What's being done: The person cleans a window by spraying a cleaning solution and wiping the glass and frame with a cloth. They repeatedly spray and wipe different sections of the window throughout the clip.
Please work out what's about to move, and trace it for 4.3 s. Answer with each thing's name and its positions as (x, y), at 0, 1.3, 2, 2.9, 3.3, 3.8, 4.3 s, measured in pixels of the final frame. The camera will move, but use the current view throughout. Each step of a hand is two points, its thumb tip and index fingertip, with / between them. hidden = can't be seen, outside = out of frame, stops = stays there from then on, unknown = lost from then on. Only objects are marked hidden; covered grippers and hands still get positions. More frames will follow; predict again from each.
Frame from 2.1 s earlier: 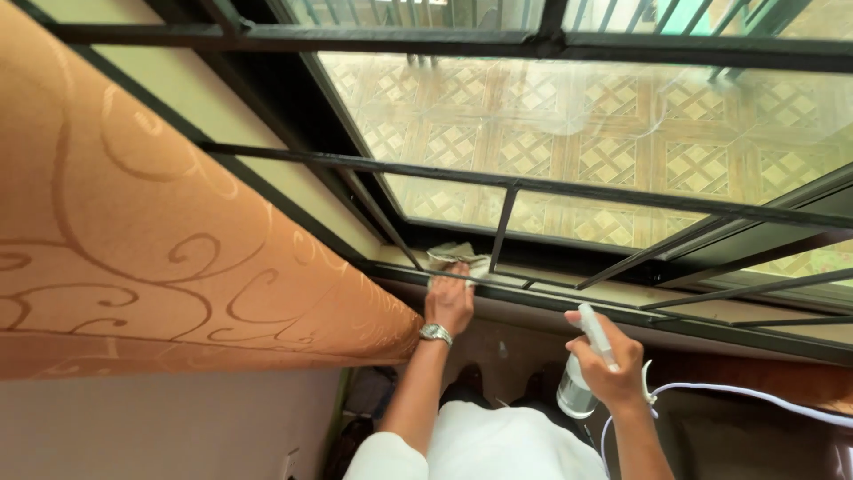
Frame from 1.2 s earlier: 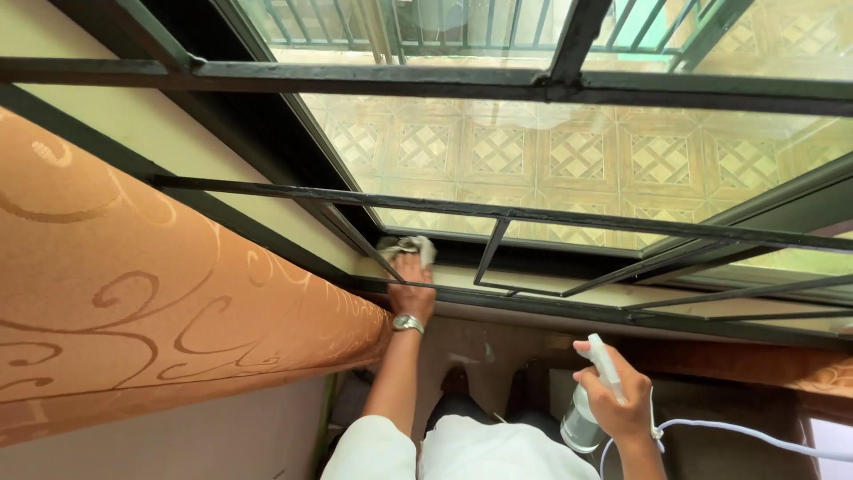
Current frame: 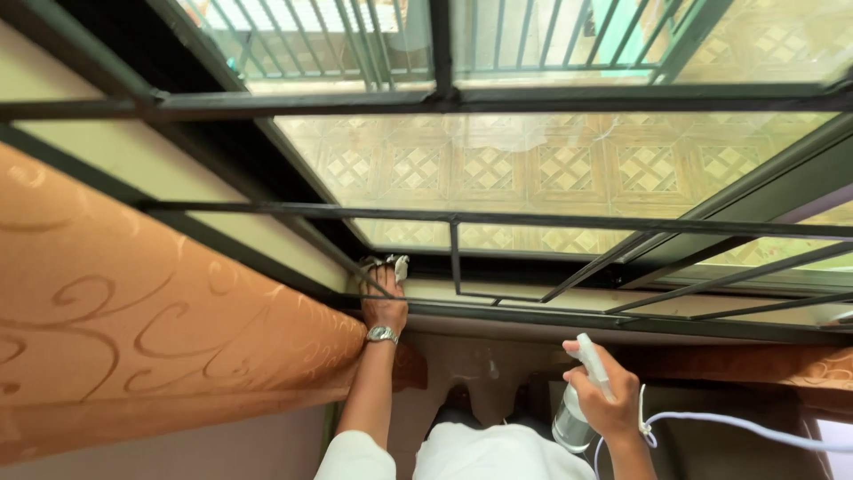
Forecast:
off-white cleaning cloth: (386, 269) (585, 277) (409, 272) (521, 276) (552, 278) (445, 271) (407, 270)
clear spray bottle with white trigger: (580, 400) (650, 424) (603, 403) (627, 416) (625, 414) (598, 406) (562, 400)
left hand: (398, 281)/(390, 265) (589, 300)/(586, 303) (418, 286)/(421, 271) (534, 291)/(537, 276) (550, 298)/(559, 279) (439, 292)/(448, 273) (406, 286)/(414, 275)
right hand: (579, 372)/(565, 344) (654, 403)/(641, 371) (608, 380)/(594, 349) (632, 394)/(621, 360) (628, 393)/(614, 360) (597, 387)/(586, 353) (555, 378)/(539, 349)

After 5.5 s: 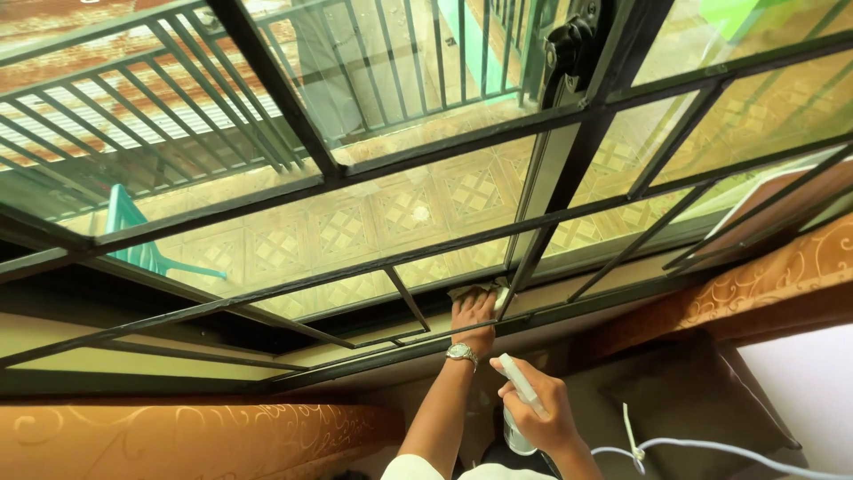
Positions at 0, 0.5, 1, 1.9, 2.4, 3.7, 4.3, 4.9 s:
off-white cleaning cloth: (481, 293) (423, 394) (59, 405) (74, 265) outside outside (198, 299) (250, 314)
clear spray bottle with white trigger: (520, 411) (513, 399) (492, 400) (504, 400) (504, 408) (479, 421) (489, 423) (499, 426)
left hand: (490, 311)/(495, 293) (402, 389)/(414, 380) (111, 407)/(59, 415) (77, 285)/(66, 273) outside (61, 243)/(63, 240) (212, 322)/(199, 312) (268, 322)/(261, 322)
right hand: (513, 394)/(494, 364) (509, 381)/(487, 352) (484, 382)/(461, 357) (501, 387)/(479, 360) (499, 393)/(480, 364) (472, 406)/(452, 380) (487, 406)/(465, 379) (498, 409)/(476, 379)

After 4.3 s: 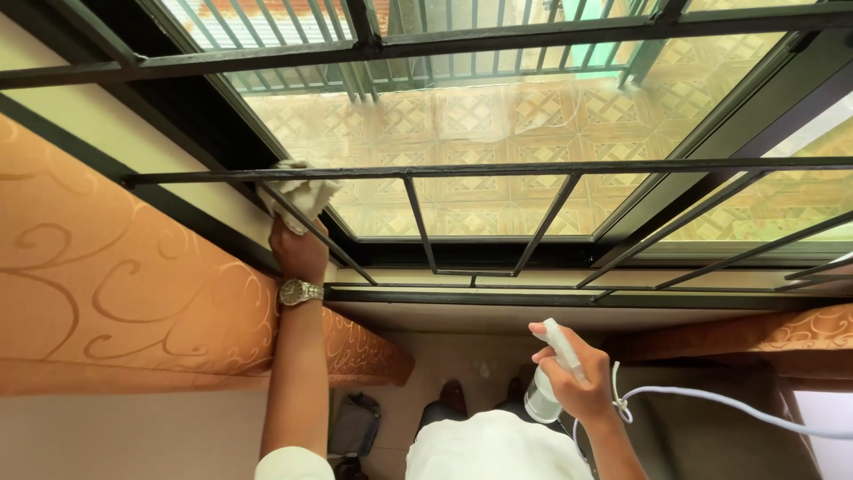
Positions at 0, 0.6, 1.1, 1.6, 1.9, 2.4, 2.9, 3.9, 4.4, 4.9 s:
off-white cleaning cloth: (299, 191) (332, 221) (369, 219) (392, 226) (397, 245) (347, 143) (277, 100) (477, 156) (502, 247) (466, 128)
clear spray bottle with white trigger: (549, 377) (558, 383) (569, 379) (576, 378) (578, 379) (571, 370) (568, 365) (561, 378) (579, 395) (570, 384)
left hand: (305, 215)/(298, 203) (347, 232)/(339, 232) (395, 229)/(379, 217) (404, 228)/(390, 235) (401, 247)/(402, 262) (369, 157)/(357, 148) (340, 125)/(284, 101) (485, 171)/(496, 169) (475, 257)/(506, 254) (457, 149)/(480, 141)
right hand: (550, 361)/(533, 332) (561, 367)/(544, 335) (572, 362)/(557, 330) (582, 362)/(570, 329) (582, 364)/(569, 331) (577, 355)/(563, 323) (573, 349)/(560, 319) (565, 360)/(552, 330) (586, 378)/(572, 346) (575, 369)/(561, 336)

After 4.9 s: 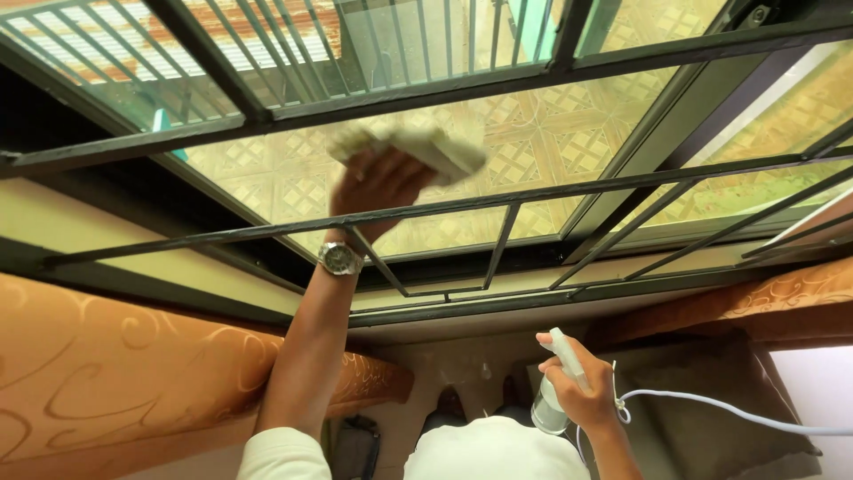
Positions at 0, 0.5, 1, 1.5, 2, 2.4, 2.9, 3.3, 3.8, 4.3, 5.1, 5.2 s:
off-white cleaning cloth: (416, 147) (322, 34) (444, 216) (407, 176) (338, 293) (465, 366) (513, 313) (600, 29) (609, 123) (522, 236) outside (646, 32)
clear spray bottle with white trigger: (554, 387) (549, 386) (546, 394) (552, 375) (674, 339) (694, 317) (615, 373) (621, 381) (619, 369) (631, 376) stops
left hand: (410, 169)/(432, 159) (375, 96)/(355, 44) (444, 235)/(459, 223) (414, 199)/(428, 182) (327, 305)/(323, 287) (454, 360)/(460, 333) (508, 319)/(514, 301) (611, 77)/(590, 27) (579, 145)/(620, 124) (526, 250)/(563, 227) outside (626, 7)/outside
right hand: (557, 371)/(540, 340) (549, 370)/(533, 340) (545, 376)/(529, 346) (554, 363)/(541, 332) (677, 323)/(688, 291) (700, 300)/(716, 262) (620, 354)/(603, 320) (627, 363)/(608, 329) (623, 350)/(604, 321) (635, 355)/(617, 327) stops

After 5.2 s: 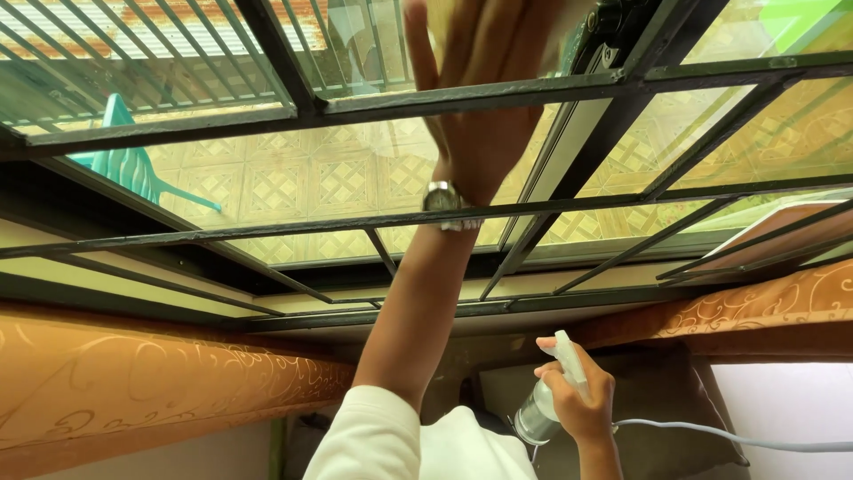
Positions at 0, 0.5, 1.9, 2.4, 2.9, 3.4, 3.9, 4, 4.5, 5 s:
off-white cleaning cloth: (538, 58) (508, 171) (633, 402) (490, 143) (589, 39) (629, 42) (556, 51) (555, 88) (517, 220) (498, 189)
clear spray bottle with white trigger: (546, 395) (547, 409) (520, 364) (527, 400) (538, 399) (542, 398) (547, 399) (547, 399) (534, 400) (542, 324)
left hand: (513, 32)/outside (492, 196)/(525, 185) (476, 403)/(611, 429) (481, 192)/(481, 146) (590, 105)/(633, 85) (606, 101)/(635, 63) (566, 107)/(572, 59) (540, 143)/(559, 120) (492, 238)/(519, 227) (486, 200)/(457, 171)
right hand: (551, 375)/(540, 347) (551, 387)/(538, 357) (452, 420)/(477, 389) (528, 376)/(513, 349) (541, 378)/(526, 350) (545, 374)/(530, 347) (554, 378)/(540, 350) (554, 378)/(539, 351) (537, 376)/(524, 351) (540, 311)/(534, 275)

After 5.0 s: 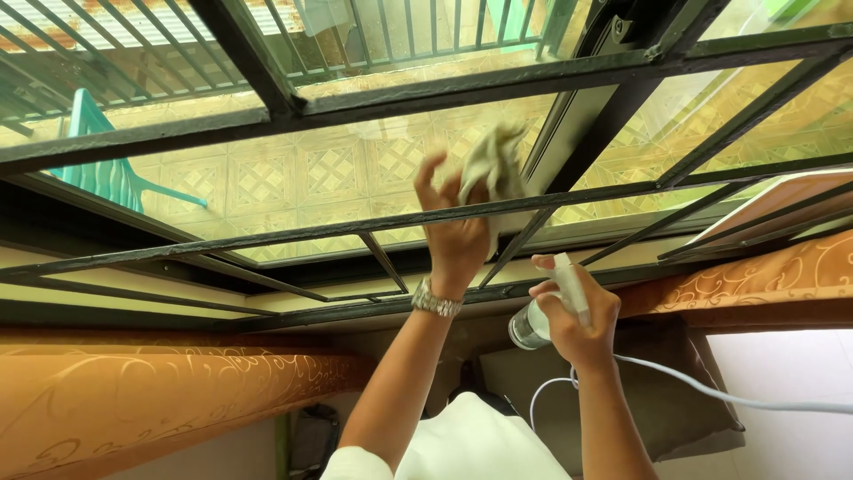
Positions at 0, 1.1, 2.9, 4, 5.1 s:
off-white cleaning cloth: (496, 173) (458, 286) (473, 124) (472, 199) (533, 131)
clear spray bottle with white trigger: (546, 311) (550, 368) (529, 377) (510, 375) (507, 370)
left hand: (485, 186)/(453, 156) (463, 308)/(446, 289) (430, 138)/(451, 138) (454, 221)/(468, 210) (482, 141)/(502, 139)
right hand: (544, 297)/(537, 261) (553, 348)/(541, 321) (532, 355)/(517, 329) (512, 355)/(499, 329) (510, 348)/(496, 323)

